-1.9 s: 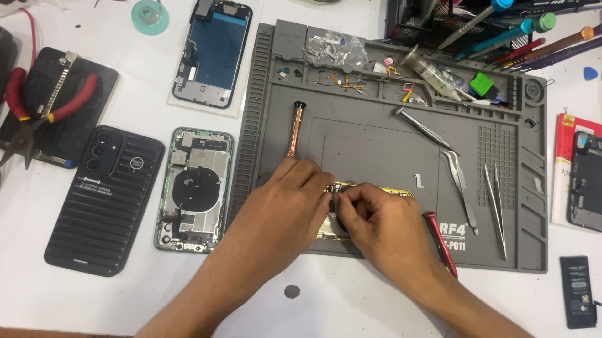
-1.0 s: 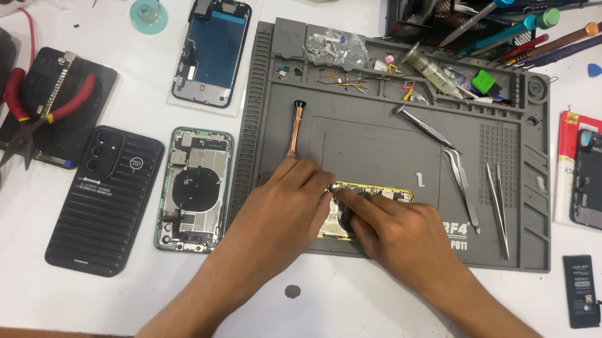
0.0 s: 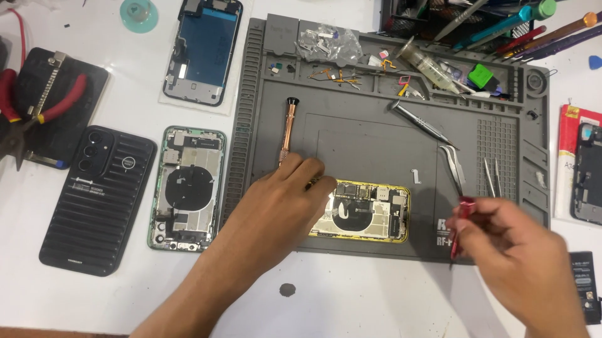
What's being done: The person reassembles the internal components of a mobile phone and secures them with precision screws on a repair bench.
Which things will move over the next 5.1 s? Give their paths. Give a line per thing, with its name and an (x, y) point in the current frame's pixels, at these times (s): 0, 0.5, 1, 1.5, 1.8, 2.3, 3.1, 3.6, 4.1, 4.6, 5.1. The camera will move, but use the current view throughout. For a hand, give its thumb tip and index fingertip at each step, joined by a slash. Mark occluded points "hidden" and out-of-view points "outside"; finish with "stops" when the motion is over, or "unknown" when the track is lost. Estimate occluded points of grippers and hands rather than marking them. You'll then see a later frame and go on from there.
red precision screwdriver: (459, 230) (391, 182) (376, 191) (440, 210) (442, 233) (442, 233) hidden hidden hidden hidden hidden
copper precision screwdriver with black cap: (288, 129) (288, 129) (288, 129) (288, 129) (288, 129) (348, 76) (366, 188) (366, 190) (362, 194) (359, 198) (358, 201)
left hand: (311, 192)/(318, 193) (320, 196)/(333, 184) (313, 195)/(325, 191) (303, 191)/(319, 192) (300, 190)/(316, 193) (297, 193)/(311, 196) (310, 191)/(315, 198) (310, 190)/(314, 198) (315, 191)/(318, 197) (321, 188)/(314, 196) (315, 188)/(315, 196)
right hand: (459, 228)/(460, 215) (395, 192)/(423, 151) (378, 196)/(392, 172) (437, 221)/(434, 190) (383, 144)/(384, 146) (361, 29)/(356, 35) (360, 193)/(376, 165) (358, 194)/(369, 171) (346, 203)/(347, 195) (345, 198)/(352, 184) (345, 202)/(351, 188)

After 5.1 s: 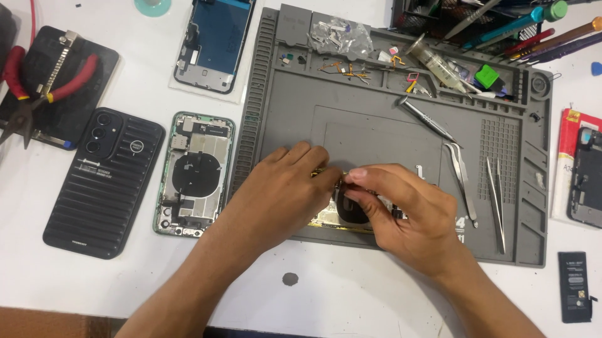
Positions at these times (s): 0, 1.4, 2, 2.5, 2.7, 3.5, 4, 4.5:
left hand: (319, 179)/(319, 187) (324, 187)/(330, 176) (332, 186)/(328, 179) (331, 190)/(330, 178) (329, 185)/(326, 182) stops

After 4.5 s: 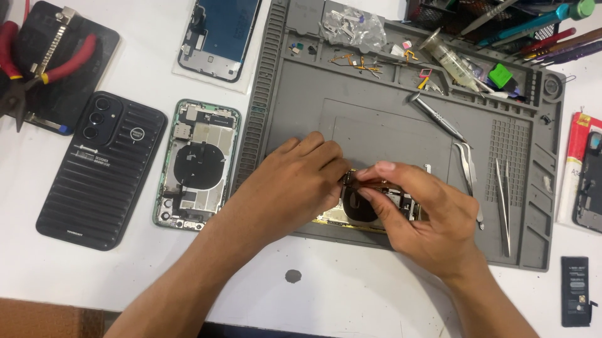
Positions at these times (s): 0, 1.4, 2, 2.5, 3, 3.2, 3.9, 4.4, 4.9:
copper precision screwdriver with black cap: (375, 184) hidden hidden (370, 184) (376, 181) (391, 176) (368, 190) (357, 190) (408, 177)
right hand: (361, 192)/(381, 168) (360, 194)/(364, 182) (350, 199)/(367, 181) (370, 189)/(376, 168) (375, 189)/(386, 160) (384, 186)/(409, 147) (356, 194)/(356, 190) (346, 197)/(355, 180) (404, 184)/(392, 159)

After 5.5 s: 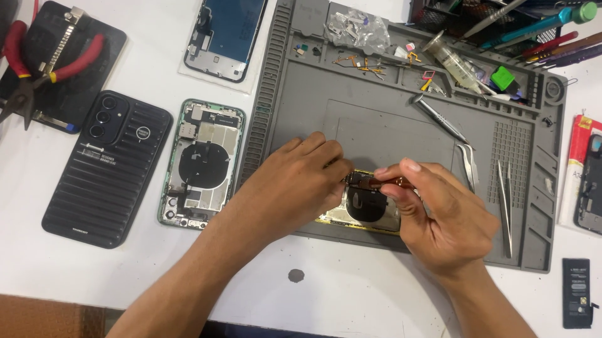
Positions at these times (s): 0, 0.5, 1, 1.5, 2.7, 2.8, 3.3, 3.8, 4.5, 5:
copper precision screwdriver with black cap: (389, 182) (379, 183) (376, 184) (416, 169) (433, 160) (432, 159) (406, 171) (398, 174) stops
left hand: (340, 180)/(339, 175) (340, 182)/(339, 177) (340, 182)/(341, 174) (340, 180)/(336, 178) (350, 181)/(350, 173) (348, 181)/(351, 171) (340, 182)/(347, 171) stops
right hand: (392, 181)/(404, 164) (389, 185)/(388, 170) (368, 189)/(378, 174) (388, 184)/(477, 131) (403, 174)/(492, 116) (403, 174)/(492, 117) (381, 185)/(450, 131) (377, 186)/(436, 139) (376, 189)/(433, 141) (374, 188)/(426, 141)

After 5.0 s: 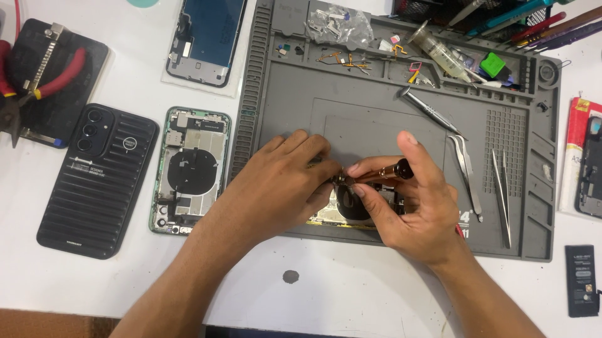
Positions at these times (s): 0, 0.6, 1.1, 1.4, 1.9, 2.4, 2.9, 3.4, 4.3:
right hand: (359, 187)/(404, 137) (358, 190)/(395, 145) (358, 188)/(387, 150) (357, 190)/(387, 149) (358, 187)/(390, 147) (356, 189)/(386, 152) (356, 188)/(384, 154) stops

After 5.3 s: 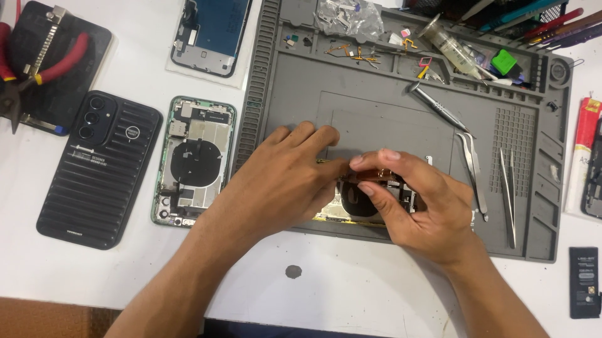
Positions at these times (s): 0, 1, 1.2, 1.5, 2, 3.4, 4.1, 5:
copper precision screwdriver with black cap: (374, 175) (366, 179) (365, 180) (363, 184) (369, 174) (367, 170) (475, 150) (432, 245)
left hand: (333, 178)/(341, 166) (328, 179)/(340, 165) (333, 177)/(337, 169) (330, 177)/(334, 173) (333, 175)/(333, 174) (332, 175)/(338, 164) (337, 180)/(348, 158) (333, 159)/(332, 162)
right hand: (366, 184)/(385, 157) (349, 191)/(365, 170) (360, 182)/(369, 163) (361, 182)/(367, 169) (356, 179)/(384, 158) (355, 174)/(380, 153) (431, 165)/(572, 101) (443, 260)/(439, 244)

